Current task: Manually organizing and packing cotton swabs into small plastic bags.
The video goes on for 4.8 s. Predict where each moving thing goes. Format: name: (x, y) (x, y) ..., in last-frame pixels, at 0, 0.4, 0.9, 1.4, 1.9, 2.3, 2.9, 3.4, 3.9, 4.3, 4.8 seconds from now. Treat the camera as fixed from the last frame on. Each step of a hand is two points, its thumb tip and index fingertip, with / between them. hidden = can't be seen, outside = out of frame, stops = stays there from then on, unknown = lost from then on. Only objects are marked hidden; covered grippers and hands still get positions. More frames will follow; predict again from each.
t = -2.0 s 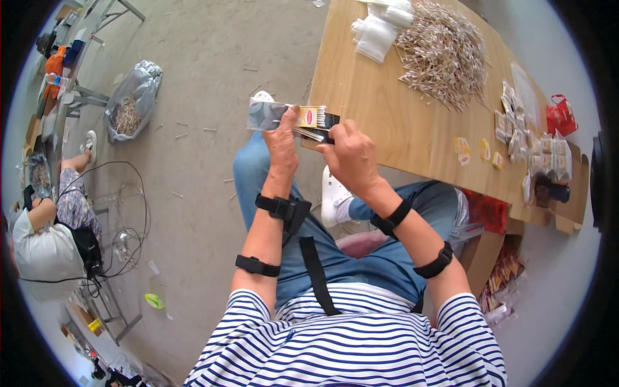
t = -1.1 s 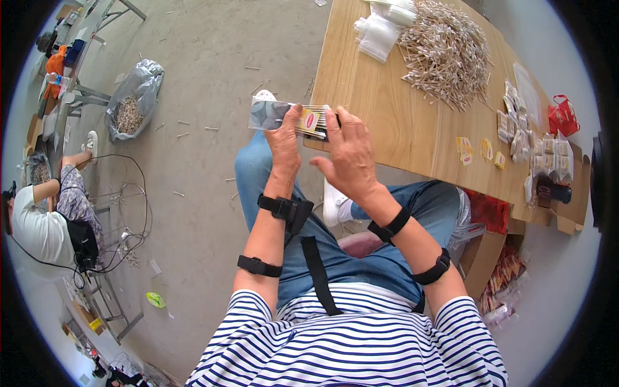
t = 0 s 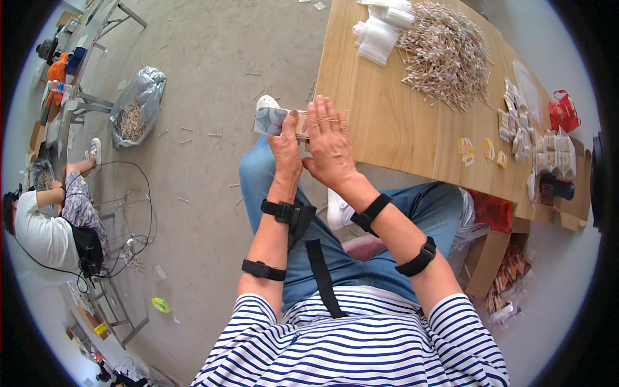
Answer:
right hand: (307, 152)/(318, 105) (306, 164)/(332, 112) (308, 163)/(325, 109) (305, 158)/(311, 113) (309, 142)/(313, 128) (308, 130)/(315, 121) (307, 124)/(314, 120) (314, 115)/(320, 112) (316, 117)/(322, 114) (313, 166)/(334, 109) (305, 164)/(331, 110)

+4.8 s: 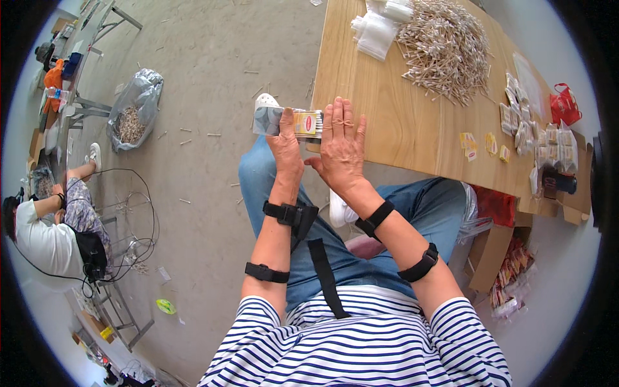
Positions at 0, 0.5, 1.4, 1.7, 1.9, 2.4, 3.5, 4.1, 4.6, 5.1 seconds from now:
left hand: (287, 108)/(290, 112) (286, 107)/(288, 111) (279, 108)/(279, 109) (279, 107)/(280, 109) (278, 108)/(278, 108) (277, 108)/(278, 106) (365, 152)/(362, 129) (377, 151)/(377, 113) (376, 150)/(377, 111) (382, 141)/(377, 103)
right hand: (306, 162)/(332, 106) (303, 155)/(313, 104) (304, 154)/(320, 104) (308, 160)/(333, 108) (307, 160)/(329, 108) (312, 153)/(324, 106) (375, 121)/(392, 97) (435, 149)/(453, 128) (457, 155)/(473, 134) (475, 148)/(488, 135)

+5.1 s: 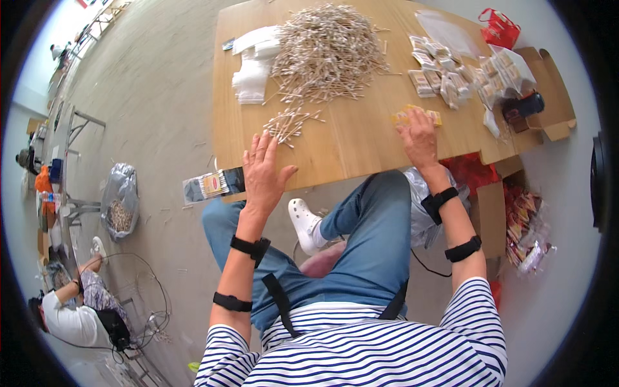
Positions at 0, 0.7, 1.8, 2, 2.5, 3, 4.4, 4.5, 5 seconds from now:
left hand: (292, 169)/(273, 139) (298, 185)/(285, 152) (286, 222)/(261, 196) (281, 219)/(266, 206) (273, 209)/(267, 203) (272, 209)/(268, 202) (307, 205)/(291, 164) (306, 206)/(290, 165) (309, 202)/(290, 156)
right hand: (397, 129)/(406, 109) (325, 116)/(323, 110) (293, 168)/(288, 159) (267, 180)/(271, 176) (267, 172)/(269, 169) (269, 172)/(268, 170) (309, 130)/(309, 130) (304, 136)/(303, 136) (301, 121)/(299, 117)

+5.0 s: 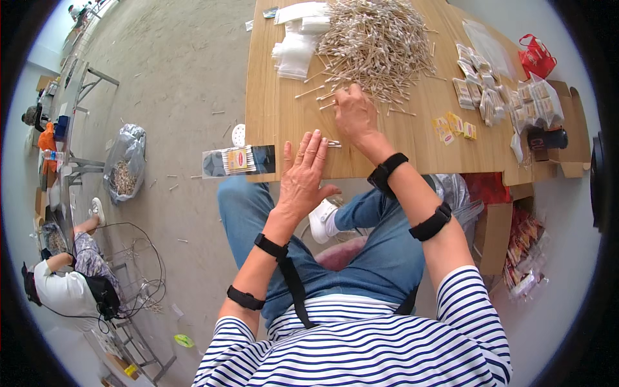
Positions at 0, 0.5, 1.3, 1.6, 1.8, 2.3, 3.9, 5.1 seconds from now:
left hand: (336, 192)/(325, 141) (329, 196)/(324, 147) (327, 191)/(310, 145) (330, 191)/(309, 145) (332, 193)/(314, 145) (337, 193)/(323, 136) (337, 190)/(325, 136) unknown
right hand: (340, 106)/(337, 102) (340, 107)/(338, 104) (330, 137)/(327, 137) (331, 138)/(328, 138) (332, 138)/(328, 138) (334, 125)/(332, 123) (349, 123)/(349, 122) (345, 126)/(345, 128)

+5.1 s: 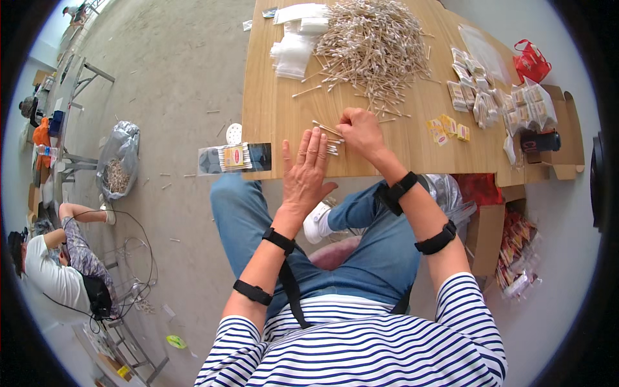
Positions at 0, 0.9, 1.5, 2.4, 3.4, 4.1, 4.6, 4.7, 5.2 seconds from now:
right hand: (341, 126)/(342, 128) (329, 117)/(326, 114) (369, 123)/(369, 118) (333, 132)/(333, 132) (347, 103)/(348, 103) (336, 117)/(335, 118) (368, 145)/(369, 144) (362, 132)/(363, 131) (347, 108)/(346, 105)

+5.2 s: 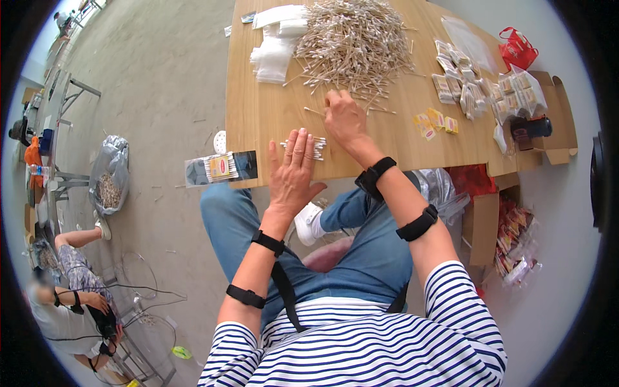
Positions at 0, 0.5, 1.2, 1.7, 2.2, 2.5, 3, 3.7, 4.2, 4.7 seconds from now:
right hand: (332, 108)/(331, 106) (318, 131)/(316, 129) (318, 133)/(315, 130) (381, 116)/(386, 104) (358, 104)/(365, 91) (359, 95)/(362, 78) (406, 71)/(413, 61) (390, 65)/(391, 64) (349, 83)/(351, 74) (341, 91)/(339, 82)

